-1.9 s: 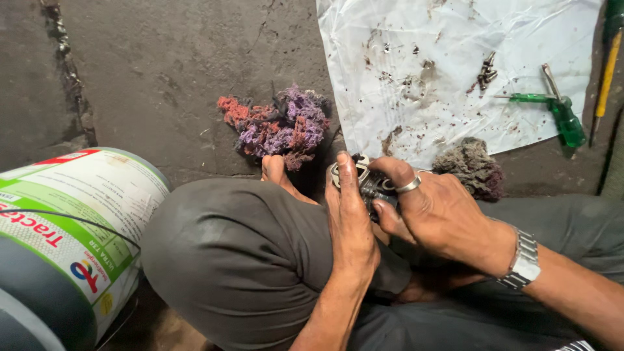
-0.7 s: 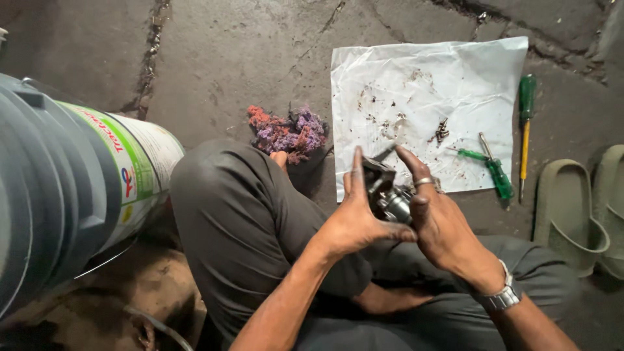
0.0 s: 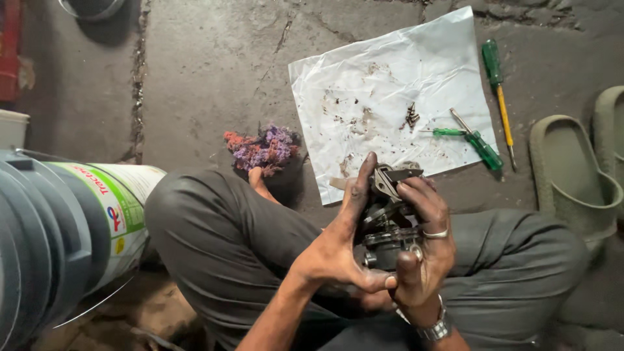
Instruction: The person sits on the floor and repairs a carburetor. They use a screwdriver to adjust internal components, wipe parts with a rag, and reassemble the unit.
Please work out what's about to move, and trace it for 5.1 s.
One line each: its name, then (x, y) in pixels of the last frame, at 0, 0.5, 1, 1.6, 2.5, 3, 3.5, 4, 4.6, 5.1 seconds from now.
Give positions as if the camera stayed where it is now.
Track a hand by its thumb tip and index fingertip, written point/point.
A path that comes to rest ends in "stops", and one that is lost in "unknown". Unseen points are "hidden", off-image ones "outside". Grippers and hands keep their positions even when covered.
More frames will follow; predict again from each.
metal carburetor: (387, 219) (382, 228) (368, 224) (343, 212) (363, 209) (367, 206) (370, 206) (370, 207) (374, 206) (368, 205)
small metal screw: hidden hidden hidden hidden hidden (422, 116) (375, 203) (381, 203) (382, 202) hidden
left hand: (393, 287)/(367, 162) (352, 196)/(380, 172) (333, 195)/(364, 186) (323, 193)/(341, 194) (343, 189)/(365, 189) (346, 187)/(370, 185) (347, 189)/(370, 191) (346, 189)/(369, 189) (340, 189)/(354, 183) (339, 190)/(354, 182)
right hand: (410, 255)/(406, 191) (385, 255)/(399, 206) (364, 244)/(383, 206) (384, 166)/(371, 160) (418, 124)/(423, 115) (419, 118)/(425, 114) (384, 215)/(382, 206) (389, 215)/(388, 210) (388, 211)/(390, 204) (388, 227)/(392, 214)

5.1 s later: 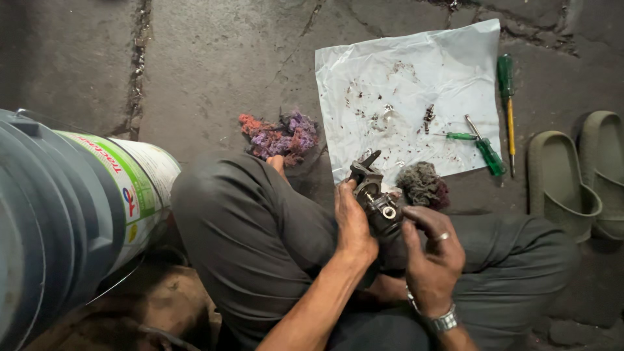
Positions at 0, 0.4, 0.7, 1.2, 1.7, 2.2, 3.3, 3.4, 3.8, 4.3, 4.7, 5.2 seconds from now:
metal carburetor: (377, 202) (377, 203) (377, 200) (388, 196) (407, 196) (412, 196) (409, 235) (410, 236) (406, 232) (407, 235) (375, 207) (366, 210)
left hand: (344, 185)/(358, 178) (346, 186)/(361, 180) (362, 211)/(355, 183) (361, 194)/(364, 179) (397, 206)/(379, 173) (416, 231)/(398, 168) (403, 261)/(410, 189) (405, 260)/(409, 190) (406, 258)/(401, 194) (410, 246)/(398, 194) (379, 205)/(376, 189) (369, 202)/(371, 199)
right hand: (404, 224)/(408, 212) (404, 230)/(404, 213) (407, 232)/(406, 212) (396, 233)/(419, 206) (425, 229)/(450, 203) (429, 231)/(450, 207) (435, 264)/(427, 233) (437, 265)/(430, 237) (443, 260)/(432, 233) (435, 249)/(427, 229) (395, 220)/(392, 205) (396, 203)/(393, 171)

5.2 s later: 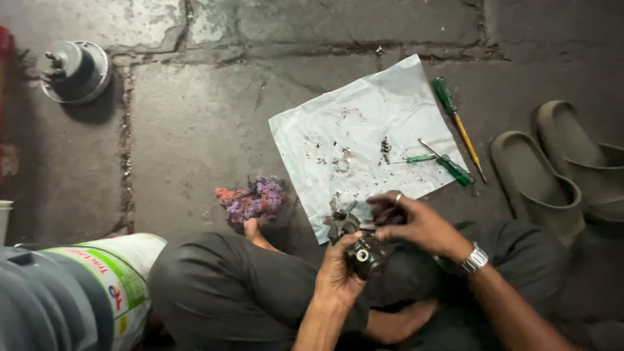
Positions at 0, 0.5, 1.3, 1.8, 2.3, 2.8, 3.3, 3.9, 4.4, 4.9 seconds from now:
metal carburetor: (356, 244) (352, 242) (347, 228) (346, 227) (347, 226) (351, 222) stops
small slim green screwdriver: (417, 159) (419, 154) (383, 251) (367, 249) (362, 248) (381, 249) (387, 249) (385, 257) stops
left hand: (356, 235)/(359, 232) (346, 231)/(349, 229) (339, 222)/(347, 218) (343, 223)/(348, 216) (345, 224)/(343, 212) (353, 222)/(346, 215) (357, 223)/(349, 216) (357, 222)/(350, 215) (360, 223)/(355, 217) (363, 225)/(360, 219)
right hand: (381, 232)/(372, 201) (412, 157)/(427, 153) (389, 249)/(404, 240) (381, 250)/(383, 238) (380, 250)/(382, 237) (396, 247)/(399, 242) (400, 239)/(404, 240) (390, 252)/(401, 245) stops

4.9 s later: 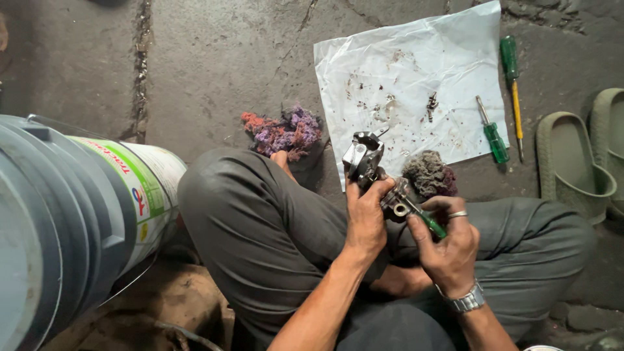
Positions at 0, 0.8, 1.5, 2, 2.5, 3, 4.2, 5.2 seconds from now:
metal carburetor: (378, 178) (380, 179) (379, 179) (378, 182) (380, 184) (380, 183) (451, 226) (427, 218)
small slim green screwdriver: (425, 217) (420, 213) (405, 207) hidden hidden hidden hidden hidden
left hand: (388, 184)/(385, 178) (390, 186)/(384, 175) (384, 190)/(383, 178) (384, 187)/(379, 169) (389, 190)/(389, 176) (394, 196)/(390, 166) (452, 237)/(445, 173) (400, 211)/(427, 156)
right hand: (417, 214)/(428, 210) (427, 206)/(427, 205) (410, 214)/(414, 207) (409, 219)/(413, 212) (407, 226)/(411, 219) (405, 225)/(411, 220) (438, 263)/(450, 258) (446, 254)/(452, 247)

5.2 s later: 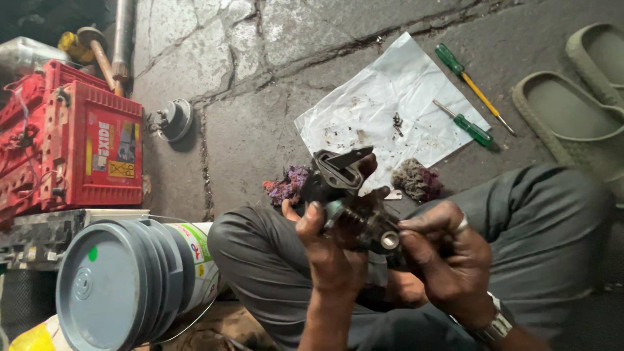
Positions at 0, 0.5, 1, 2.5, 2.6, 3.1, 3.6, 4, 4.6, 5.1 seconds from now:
metal carburetor: (353, 207) (357, 208) (348, 217) (344, 217) (344, 215) (350, 213) (354, 211) (357, 211) (364, 212) (362, 203)
left hand: (312, 204)/(346, 162) (322, 206)/(358, 172) (320, 217)/(342, 201) (310, 199)/(328, 187) (311, 199)/(329, 186) (321, 195)/(336, 182) (328, 193)/(342, 181) (330, 192)/(346, 179) (339, 191)/(354, 179) (351, 202)/(355, 177)
right hand: (410, 237)/(414, 230) (414, 242)/(418, 237) (383, 230)/(385, 230) (362, 218)/(367, 217) (363, 217)/(369, 216) (370, 213)/(377, 213) (376, 213)/(383, 212) (390, 215)/(396, 216) (384, 211)/(387, 205) (404, 197)/(411, 197)

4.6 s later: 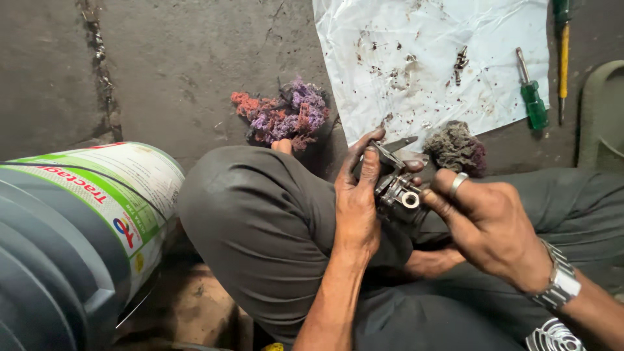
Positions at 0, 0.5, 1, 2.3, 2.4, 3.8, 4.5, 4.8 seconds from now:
metal carburetor: (396, 186) (407, 181) (402, 176) (404, 183) stops
small slim green screwdriver: (424, 193) hidden hidden (436, 184) (440, 185) (453, 189) (476, 208) (465, 195)
left hand: (371, 151)/(383, 133) (408, 186)/(391, 133) (416, 187)/(380, 127) (422, 194)/(386, 132) (424, 195)/(389, 133) stops
right hand: (429, 196)/(429, 186) (453, 181)/(454, 179) (446, 183)/(441, 169) (453, 198)/(450, 183) (456, 198)/(453, 185) (469, 206)/(465, 184) (468, 217)/(475, 181) (480, 205)/(471, 187)

